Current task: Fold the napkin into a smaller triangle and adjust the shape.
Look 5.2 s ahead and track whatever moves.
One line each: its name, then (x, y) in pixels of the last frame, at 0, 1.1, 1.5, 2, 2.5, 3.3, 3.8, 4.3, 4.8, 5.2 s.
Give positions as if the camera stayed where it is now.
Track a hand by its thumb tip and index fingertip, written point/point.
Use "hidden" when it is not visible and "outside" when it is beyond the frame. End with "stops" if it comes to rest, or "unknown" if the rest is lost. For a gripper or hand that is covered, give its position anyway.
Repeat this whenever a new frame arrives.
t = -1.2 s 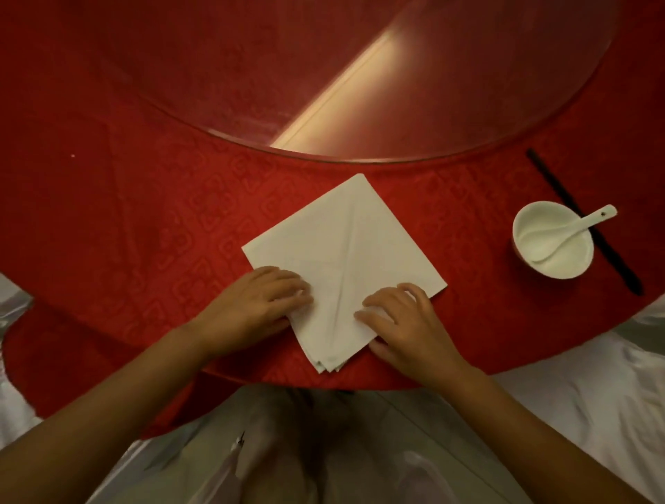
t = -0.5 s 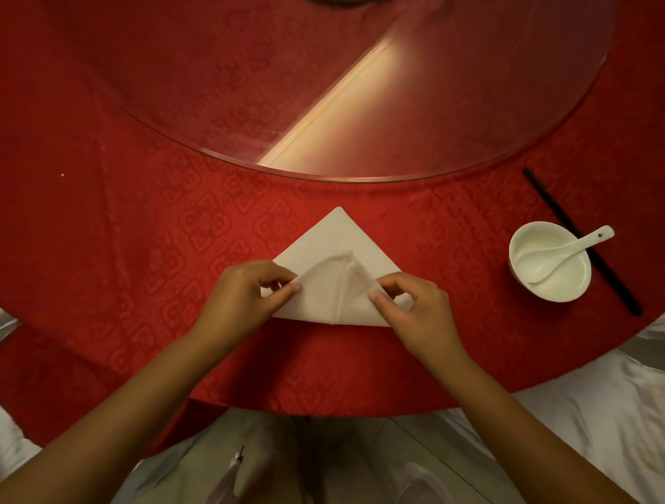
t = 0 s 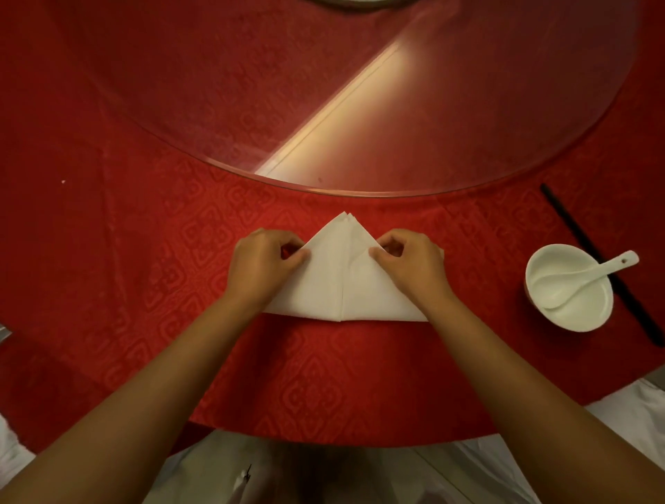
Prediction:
white cloth napkin: (342, 279) (341, 279) (338, 280) (338, 282) (340, 282) (292, 283) (293, 287) (299, 285) (295, 288) (294, 293)
left hand: (303, 249)/(306, 249) (339, 281)/(342, 243) (282, 287)/(281, 246) (374, 329)/(363, 278) (364, 327)/(349, 274) (248, 297)/(255, 295) (273, 296)/(261, 250) (307, 310)/(285, 263) (295, 346)/(282, 292) (268, 339)/(258, 308)
right hand: (372, 245)/(373, 251) (352, 280)/(357, 240) (384, 297)/(396, 252) (425, 314)/(442, 302) (415, 295)/(416, 294) (262, 319)/(254, 292) (296, 272)/(294, 225) (301, 275)/(291, 235) (298, 277)/(288, 233) (311, 261)/(304, 241)

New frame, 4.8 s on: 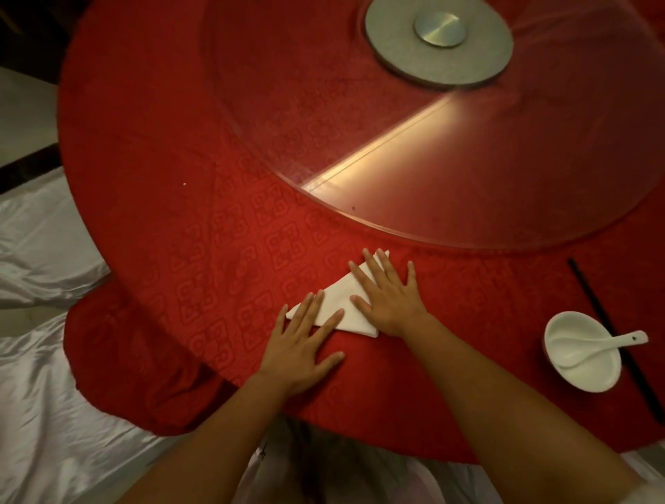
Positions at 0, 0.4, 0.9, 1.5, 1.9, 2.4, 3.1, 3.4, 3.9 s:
white cloth napkin: (349, 303) (347, 307) (356, 314) (374, 297) (455, 347) (495, 397) (490, 365) stops
left hand: (342, 350)/(339, 304) (324, 339)/(319, 312) (321, 316)/(323, 311) (339, 288)/(342, 285) (462, 291)/(459, 293) (504, 340)/(503, 341) (492, 311)/(486, 306) (495, 311)/(490, 302) (475, 380)/(519, 356)
right hand: (351, 295)/(350, 258) (365, 284)/(360, 267) (378, 297)/(376, 295) (404, 296)/(397, 282) (488, 380)/(482, 349) (543, 467)/(544, 451) (529, 417)/(532, 408) (534, 417)/(538, 413) (485, 421)/(502, 392)

